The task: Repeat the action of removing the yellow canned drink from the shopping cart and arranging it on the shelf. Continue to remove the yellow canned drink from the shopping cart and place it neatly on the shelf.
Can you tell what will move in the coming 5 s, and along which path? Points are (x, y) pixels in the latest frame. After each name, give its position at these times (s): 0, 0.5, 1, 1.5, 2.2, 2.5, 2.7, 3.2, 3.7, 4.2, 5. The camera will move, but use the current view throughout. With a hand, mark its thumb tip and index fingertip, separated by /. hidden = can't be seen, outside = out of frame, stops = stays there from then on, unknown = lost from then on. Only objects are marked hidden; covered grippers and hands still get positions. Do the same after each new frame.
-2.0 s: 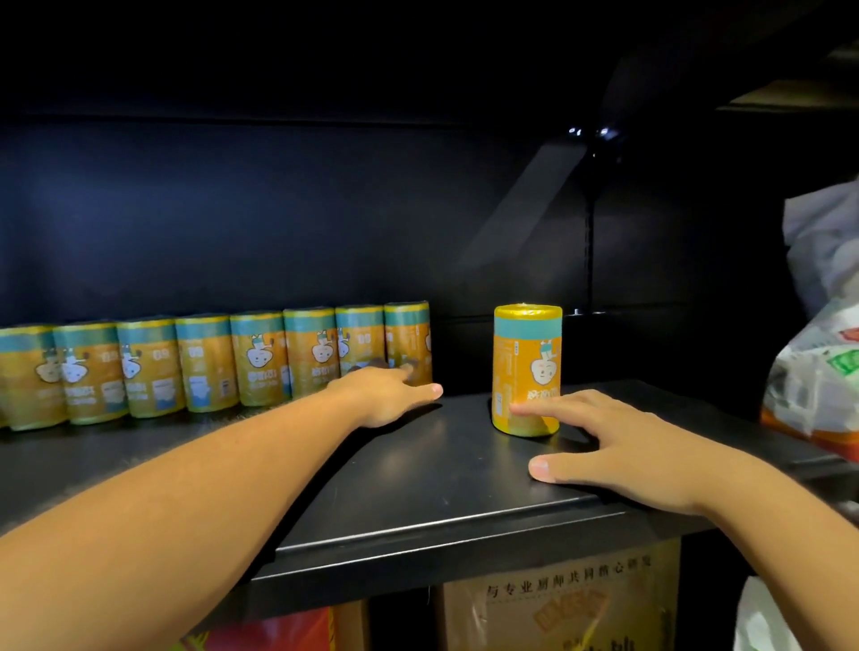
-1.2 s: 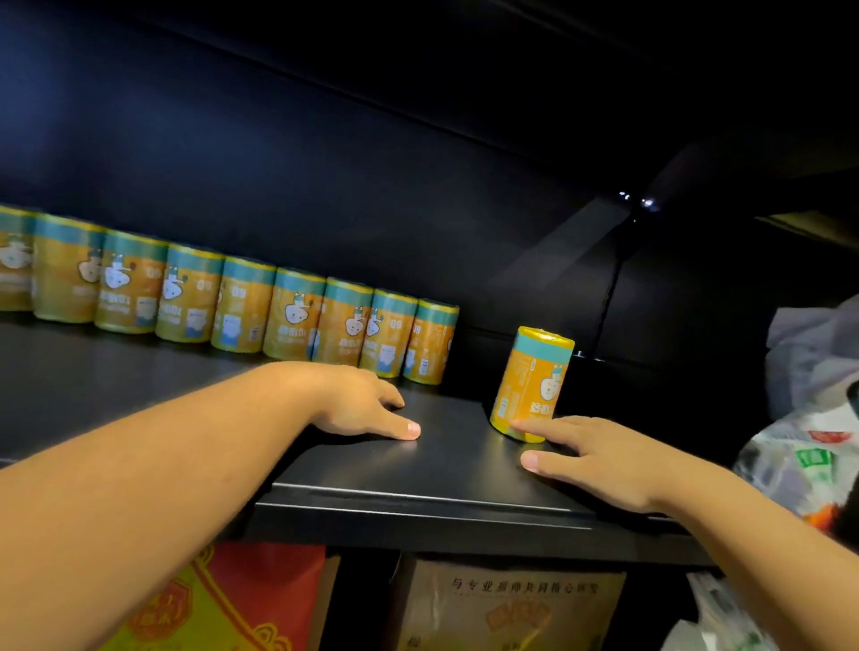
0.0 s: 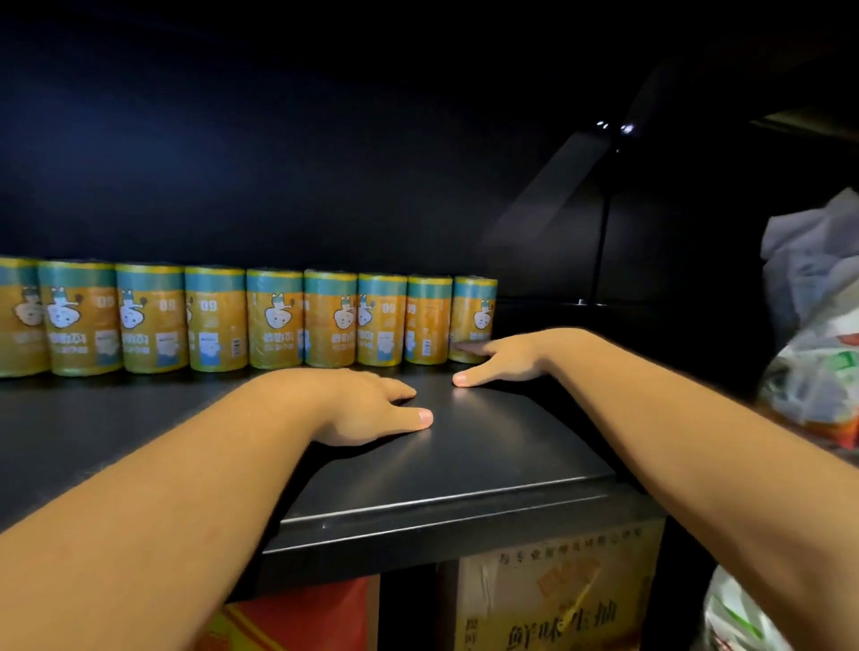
left hand: (435, 411)/(418, 387) (492, 412)/(448, 413) outside/(555, 555) outside unknown
right hand: (448, 383)/(454, 346) (565, 448)/(530, 406) outside/(655, 548) outside unknown

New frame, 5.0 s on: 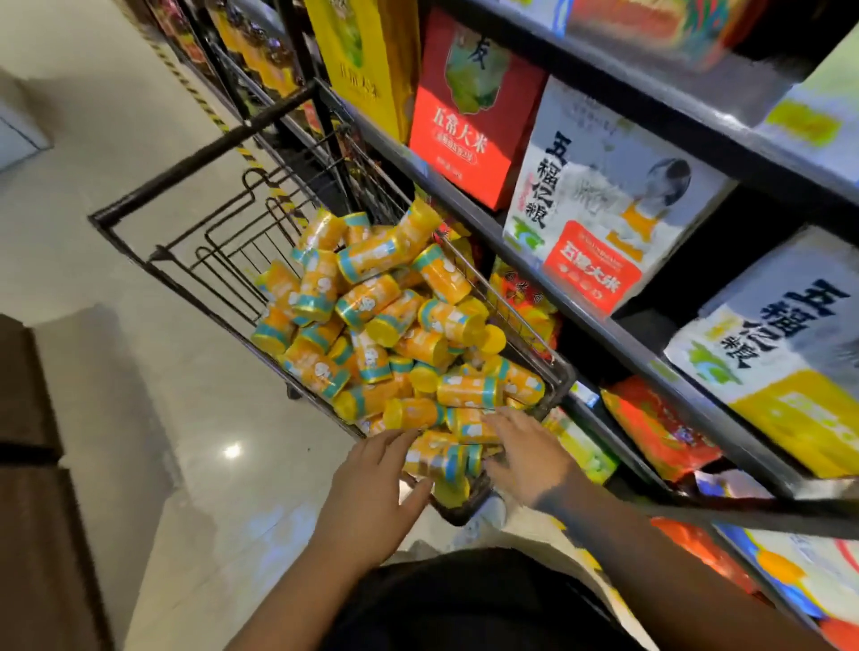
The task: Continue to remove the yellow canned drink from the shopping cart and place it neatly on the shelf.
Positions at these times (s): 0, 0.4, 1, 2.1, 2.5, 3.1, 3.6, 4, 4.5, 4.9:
yellow can with teal band: (451, 321) (451, 321) (452, 317) (395, 355) (417, 330) (447, 325) (584, 582) outside outside hidden
yellow can with teal band: (470, 391) (470, 391) (470, 391) (469, 386) (461, 372) (509, 416) outside outside hidden hidden
left hand: (431, 477)/(417, 431) (426, 422)/(411, 396) (465, 346)/(468, 306) (384, 334)/(385, 338) (407, 315)/(414, 338) (447, 311)/(483, 344) (621, 641)/(615, 593) outside unknown
right hand: (486, 459)/(482, 413) (473, 400)/(472, 362) (497, 414)/(524, 376) (463, 384)/(503, 383) (470, 364)/(494, 355) (529, 393)/(504, 383) outside outside unknown

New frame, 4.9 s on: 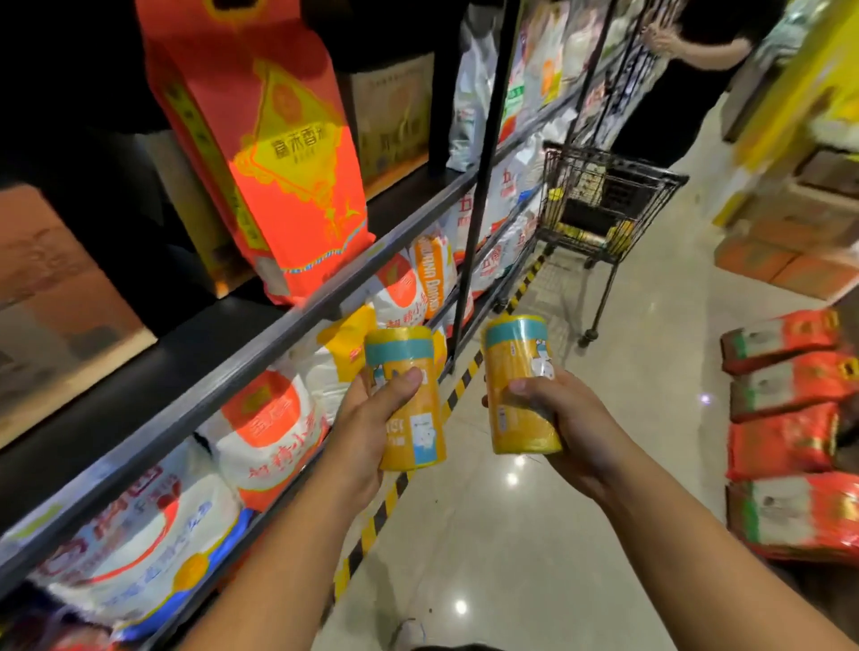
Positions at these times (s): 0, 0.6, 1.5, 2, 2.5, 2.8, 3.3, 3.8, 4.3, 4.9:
yellow can with teal band: (405, 399) (480, 144) outside outside outside outside outside outside outside outside
yellow can with teal band: (522, 384) (586, 146) outside outside outside outside outside outside outside outside
left hand: (417, 377)/(408, 359) (527, 109)/(508, 103) outside outside outside outside outside outside outside outside
right hand: (508, 396)/(500, 364) (580, 144)/(569, 128) outside outside outside outside outside outside outside outside

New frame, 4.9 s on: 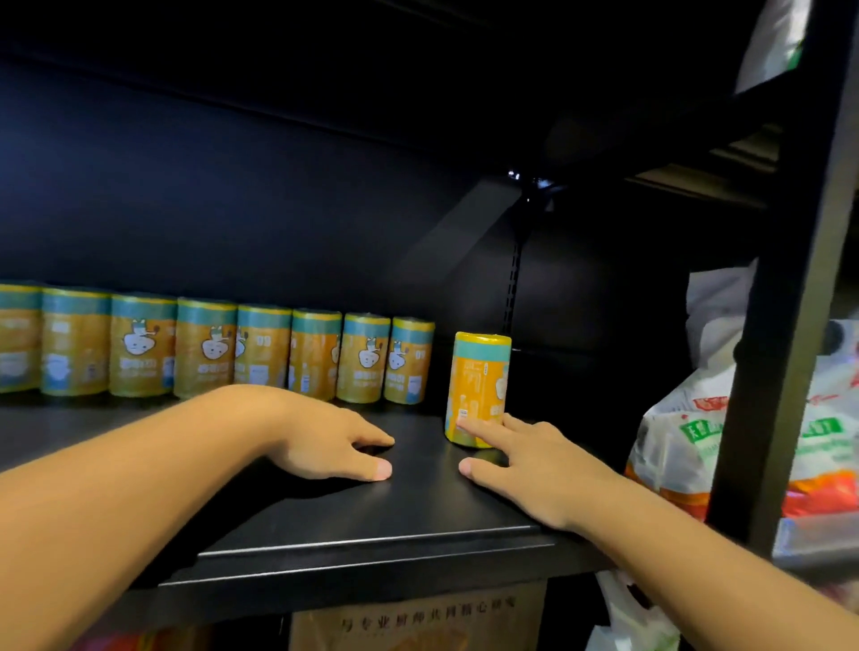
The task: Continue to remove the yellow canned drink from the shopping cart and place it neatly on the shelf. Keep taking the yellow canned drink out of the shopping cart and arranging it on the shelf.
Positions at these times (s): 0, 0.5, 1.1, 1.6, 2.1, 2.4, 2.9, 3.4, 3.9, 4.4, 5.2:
yellow can with teal band: (478, 389) (459, 368) (452, 363) (443, 372) (443, 372) (443, 372) hidden hidden hidden hidden hidden
left hand: (392, 464)/(396, 435) (398, 432)/(391, 441) (403, 440)/(402, 444) (426, 469)/(417, 452) (470, 646)/(445, 565) outside unknown
right hand: (455, 460)/(457, 410) (409, 439)/(442, 395) (397, 418)/(430, 379) (459, 472)/(468, 453) outside/(532, 627) outside outside unknown

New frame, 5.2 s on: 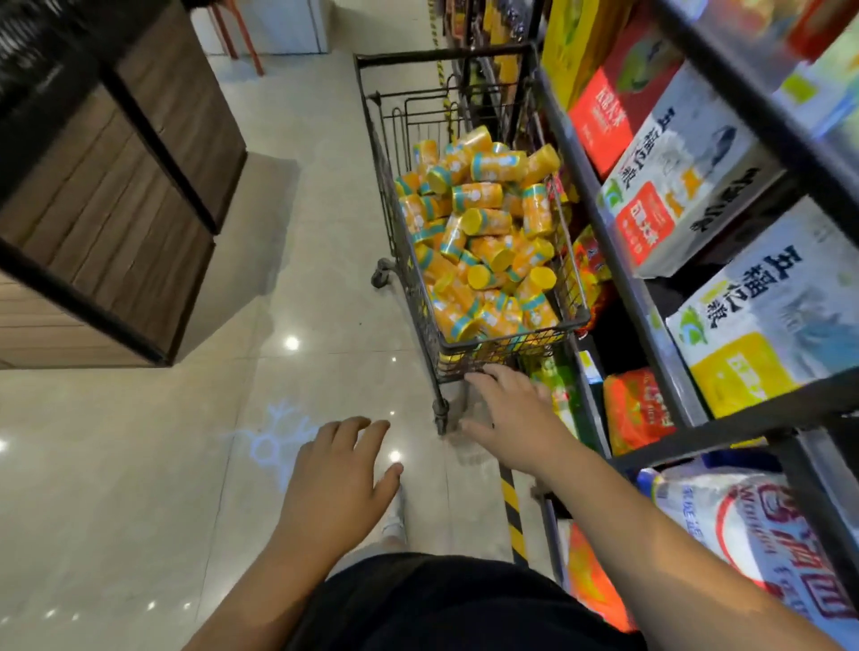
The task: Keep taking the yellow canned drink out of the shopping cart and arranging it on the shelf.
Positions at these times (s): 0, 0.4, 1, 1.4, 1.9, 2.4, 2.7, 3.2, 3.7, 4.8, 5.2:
yellow can with teal band: (456, 291) (456, 291) (456, 291) (456, 291) (456, 291) (460, 247) (425, 226) (453, 220) (505, 228) outside hidden
yellow can with teal band: hidden (498, 324) (498, 324) (498, 324) (498, 324) (497, 313) (483, 293) (496, 255) (551, 262) outside hidden
left hand: (396, 471)/(379, 443) (437, 307)/(434, 281) (445, 264)/(436, 257) (459, 265)/(450, 263) (442, 319)/(462, 312) (463, 240)/(456, 230) (439, 208)/(426, 205) (466, 199)/(459, 194) (520, 200)/(518, 210) outside unknown
right hand: (463, 418)/(466, 371) (493, 351)/(514, 318) (492, 265)/(499, 249) (494, 262)/(495, 249) (516, 268)/(522, 258) (489, 337)/(489, 330) (475, 299)/(480, 285) (498, 247)/(493, 265) (536, 242)/(537, 265) outside unknown

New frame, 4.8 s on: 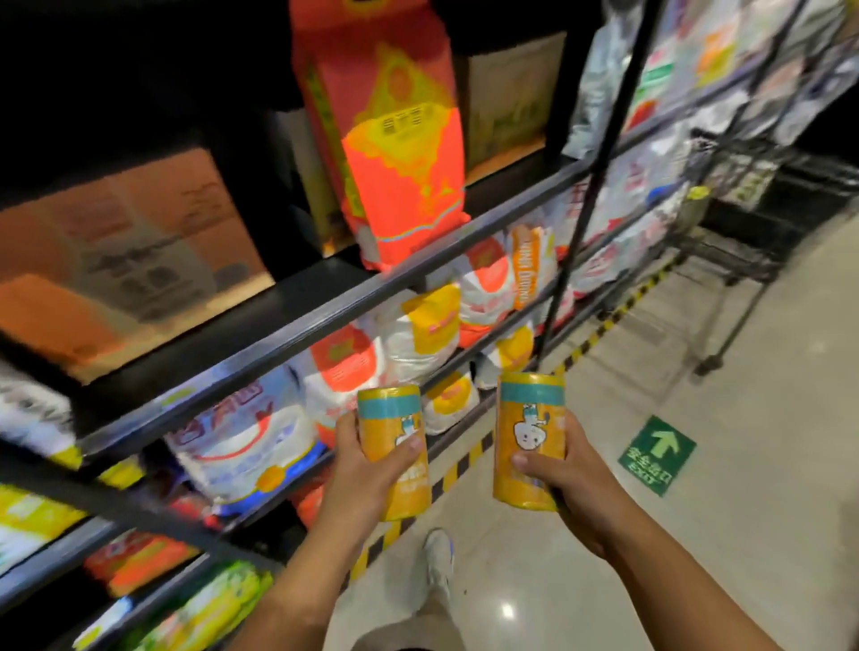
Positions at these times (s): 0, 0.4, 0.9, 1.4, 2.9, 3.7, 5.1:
yellow can with teal band: (395, 451) (490, 279) (572, 172) (661, 14) outside outside outside
yellow can with teal band: (529, 440) (597, 275) (686, 160) outside outside outside outside
left hand: (421, 438)/(386, 412) (521, 263)/(485, 247) (602, 162)/(571, 147) (697, 4)/outside outside outside outside
right hand: (511, 469)/(520, 412) (580, 290)/(597, 273) (659, 175)/(684, 159) (757, 10)/outside outside outside outside

